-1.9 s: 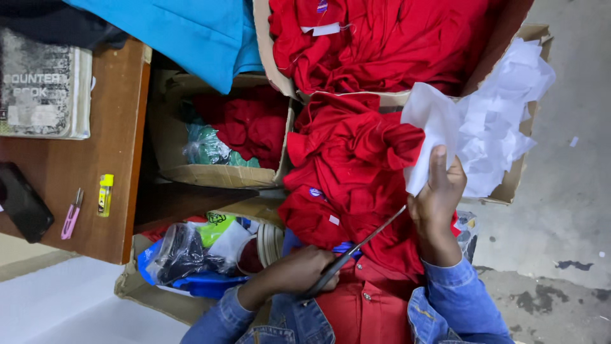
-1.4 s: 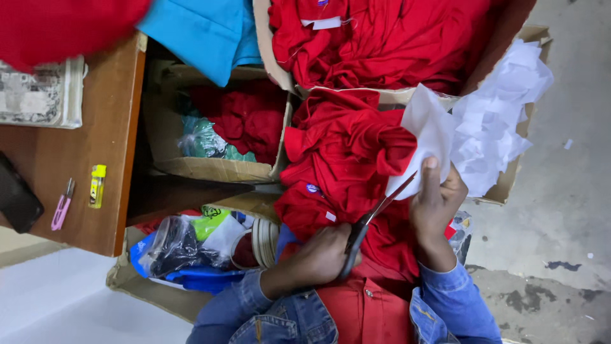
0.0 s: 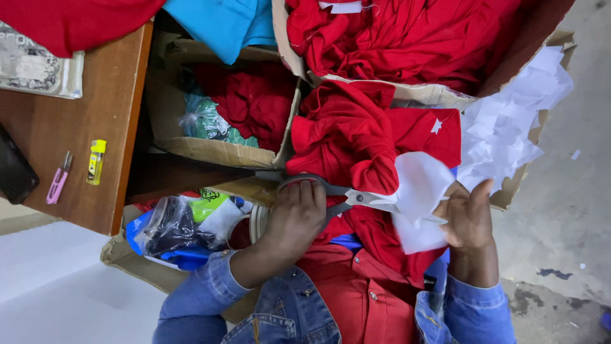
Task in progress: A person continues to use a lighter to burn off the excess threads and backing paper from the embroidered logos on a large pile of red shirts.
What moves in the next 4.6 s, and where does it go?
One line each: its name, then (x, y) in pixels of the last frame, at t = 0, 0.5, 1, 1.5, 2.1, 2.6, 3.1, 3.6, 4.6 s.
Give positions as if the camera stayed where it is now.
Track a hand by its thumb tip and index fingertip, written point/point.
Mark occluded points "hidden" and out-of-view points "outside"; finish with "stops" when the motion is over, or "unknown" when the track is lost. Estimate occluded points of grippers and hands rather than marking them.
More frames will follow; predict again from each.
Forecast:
large black-handled scissors: (351, 197) (348, 218) (366, 209) (369, 207) (354, 206) (354, 209) (371, 203) (379, 207) (345, 227)
red polo shirt: (346, 139) (357, 141) (353, 142) (353, 141) (356, 143) (369, 141) (370, 139) (368, 141) (368, 149)
white backing paper piece: (420, 199) (426, 196) (416, 201) (411, 205) (425, 222) (455, 210) (435, 220) (417, 225) (414, 253)
left hand: (316, 198)/(313, 185) (318, 239)/(315, 223) (332, 238)/(334, 217) (336, 233)/(335, 217) (311, 199)/(312, 192) (319, 228)/(319, 210) (335, 228)/(335, 209) (336, 227)/(341, 213) (299, 243)/(304, 230)
right hand: (464, 183)/(424, 176) (428, 203)/(432, 191) (418, 211)/(422, 201) (404, 217)/(409, 213) (422, 216)/(433, 203) (448, 201)/(456, 188) (434, 211)/(437, 205) (423, 217)/(416, 217) (437, 219)/(432, 217)

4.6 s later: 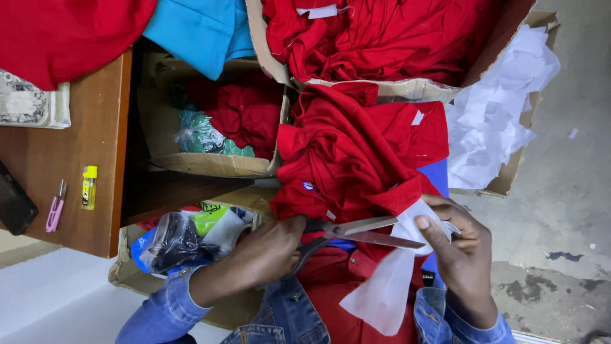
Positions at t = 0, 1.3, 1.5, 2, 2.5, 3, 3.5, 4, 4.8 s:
large black-handled scissors: (336, 231) (370, 98) (340, 82) (319, 145) (171, 99) (186, 79) (350, 143) (304, 144) (364, 136)
red polo shirt: (348, 153) (331, 118) (340, 115) (341, 99) (236, 95) (218, 112) (241, 133) stops
red polo shirt: hidden hidden hidden (400, 156) (353, 129) (363, 136) (368, 152) (375, 162) (362, 152)
white backing paper piece: (401, 253) (484, 159) (526, 136) hidden hidden hidden hidden hidden hidden
white backing paper piece: hidden hidden hidden hidden hidden hidden hidden (411, 214) (389, 188)
left hand: (292, 250)/(295, 237) (364, 131)/(342, 98) (342, 110)/(336, 99) (330, 164)/(328, 143) (219, 112)/(198, 107) (199, 92)/(186, 91) (368, 176)/(360, 163) (354, 181)/(334, 160) (367, 168)/(358, 152)
right hand: (421, 217)/(417, 216) (502, 142)/(509, 139) (534, 133)/(538, 133) (369, 102)/(372, 76) (391, 123)/(391, 110) (417, 148)/(411, 149) (366, 225)/(365, 215) (392, 203)/(400, 178) (396, 171)/(397, 165)

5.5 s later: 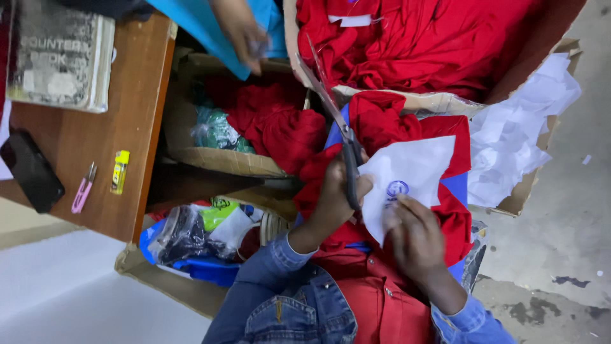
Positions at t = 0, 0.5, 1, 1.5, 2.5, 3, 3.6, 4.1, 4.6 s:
large black-handled scissors: (346, 134) (403, 214) (379, 233) (390, 227) (370, 219) (377, 223) (396, 225) (395, 223) (367, 216)
red polo shirt: (382, 134) (398, 157) (413, 153) (398, 157) (382, 157) (399, 164) (391, 160) (392, 157) (388, 156)
white backing paper piece: (403, 182) (462, 186) (486, 170) (466, 184) (439, 202) (465, 202) (454, 201) (448, 209) (434, 228)
left hand: (372, 184)/(367, 165) (389, 251)/(376, 233) (355, 260)/(349, 250) (371, 256)/(362, 246) (333, 212)/(330, 214) (359, 245)/(344, 230) (364, 248)/(358, 234) (366, 241)/(356, 231) (326, 206)/(327, 199)
right hand: (388, 225)/(409, 200) (459, 201)/(449, 190) (484, 174)/(469, 187) (450, 199)/(446, 222) (491, 230)/(445, 196) (485, 208)/(472, 189) (461, 222)/(448, 218) (444, 231)/(443, 218) (439, 229)/(436, 216)

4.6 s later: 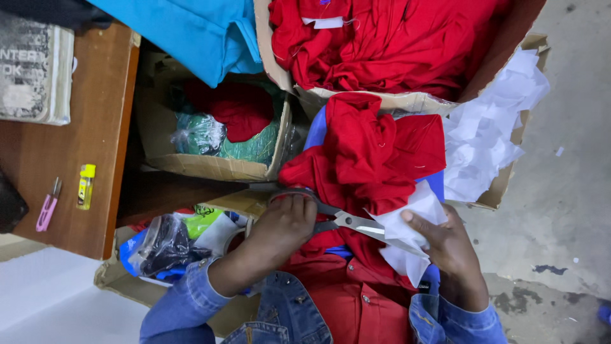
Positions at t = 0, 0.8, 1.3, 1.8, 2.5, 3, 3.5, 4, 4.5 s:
large black-handled scissors: (344, 220) (351, 226) (357, 229) (336, 212) (354, 112) (181, 99) (322, 167) (332, 149) (344, 194)
red polo shirt: (365, 158) (372, 163) (368, 164) (352, 152) (358, 142) (225, 67) (241, 110) stops
red polo shirt: (325, 196) (325, 196) (325, 196) (325, 196) (325, 196) (350, 200) (364, 192) (355, 208) (393, 181)
white backing paper piece: (411, 229) (418, 233) (393, 236) (348, 228) (492, 159) hidden hidden hidden hidden
left hand: (302, 211)/(303, 203) (313, 241)/(311, 233) (330, 250)/(320, 237) (323, 248)/(315, 242) (344, 127)/(332, 117) (183, 113)/(168, 113) (319, 190)/(305, 177) (335, 179)/(315, 160) (345, 225)/(333, 212)
right hand: (416, 230)/(412, 218) (416, 232)/(407, 218) (390, 237)/(390, 226) (360, 236)/(351, 217) (479, 159)/(517, 154) (387, 186)/(384, 173) (445, 165)/(457, 156) (335, 263)/(340, 257) (429, 188)/(453, 159)

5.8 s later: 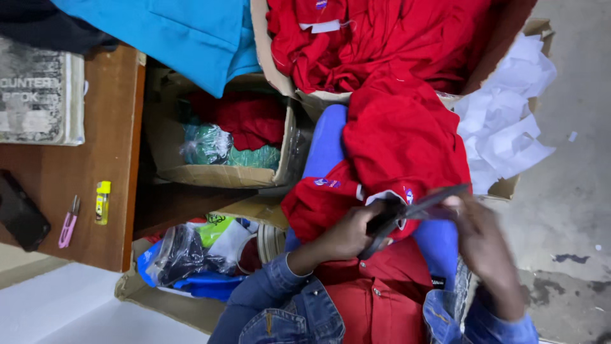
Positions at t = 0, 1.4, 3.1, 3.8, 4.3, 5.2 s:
large black-handled scissors: (401, 212) (389, 198) (362, 179) (372, 245) (378, 229) (387, 218)
red polo shirt: (387, 162) (370, 174) (384, 163) (382, 168) (380, 169) (376, 157)
white backing paper piece: hidden (431, 169) (431, 192) (472, 155) (469, 162) (452, 194)
left hand: (396, 244)/(396, 218) (400, 235)/(393, 223) (397, 230)/(394, 217) (354, 278)/(346, 271) (367, 266)/(360, 253) (380, 248)/(367, 238)
right hand: (446, 196)/(439, 184) (469, 194)/(450, 165) (424, 219)/(438, 203) (485, 183)/(489, 158) (472, 191)/(469, 165) (434, 220)/(425, 197)

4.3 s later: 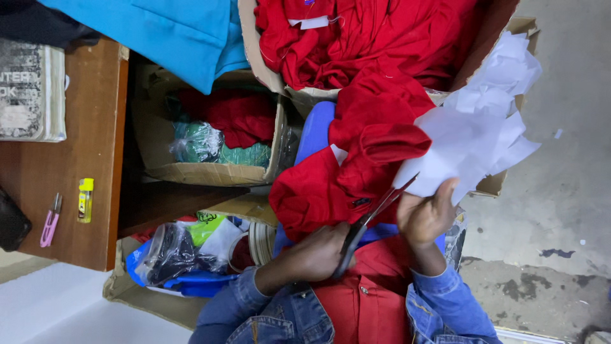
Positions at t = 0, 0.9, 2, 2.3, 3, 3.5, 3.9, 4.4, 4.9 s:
large black-handled scissors: (365, 221) (373, 209) (339, 219) (338, 220) (341, 223) (334, 224) (334, 234) (321, 223) (327, 226)
red polo shirt: (358, 158) (366, 149) (365, 147) (363, 146) (358, 147) (365, 149) (376, 153) (358, 152) (363, 149)
white backing paper piece: (453, 153) (439, 186) (430, 182) (409, 187) (386, 212) (391, 217) (449, 212) (382, 164) (396, 169)
left hand: (353, 258)/(346, 245) (365, 240)/(353, 230) (318, 247)/(310, 237) (321, 252)/(313, 241) (334, 255)/(317, 240) (305, 243)/(298, 233) (292, 253)/(297, 242) (310, 261)/(305, 256) (310, 261)/(303, 248)
right hand: (457, 182)/(454, 156) (421, 212)/(412, 189) (421, 186)/(418, 184) (398, 194)/(399, 197) (371, 219)/(375, 199) (392, 215)/(385, 196) (456, 196)/(455, 208) (386, 166)/(387, 175) (395, 174)/(403, 195)

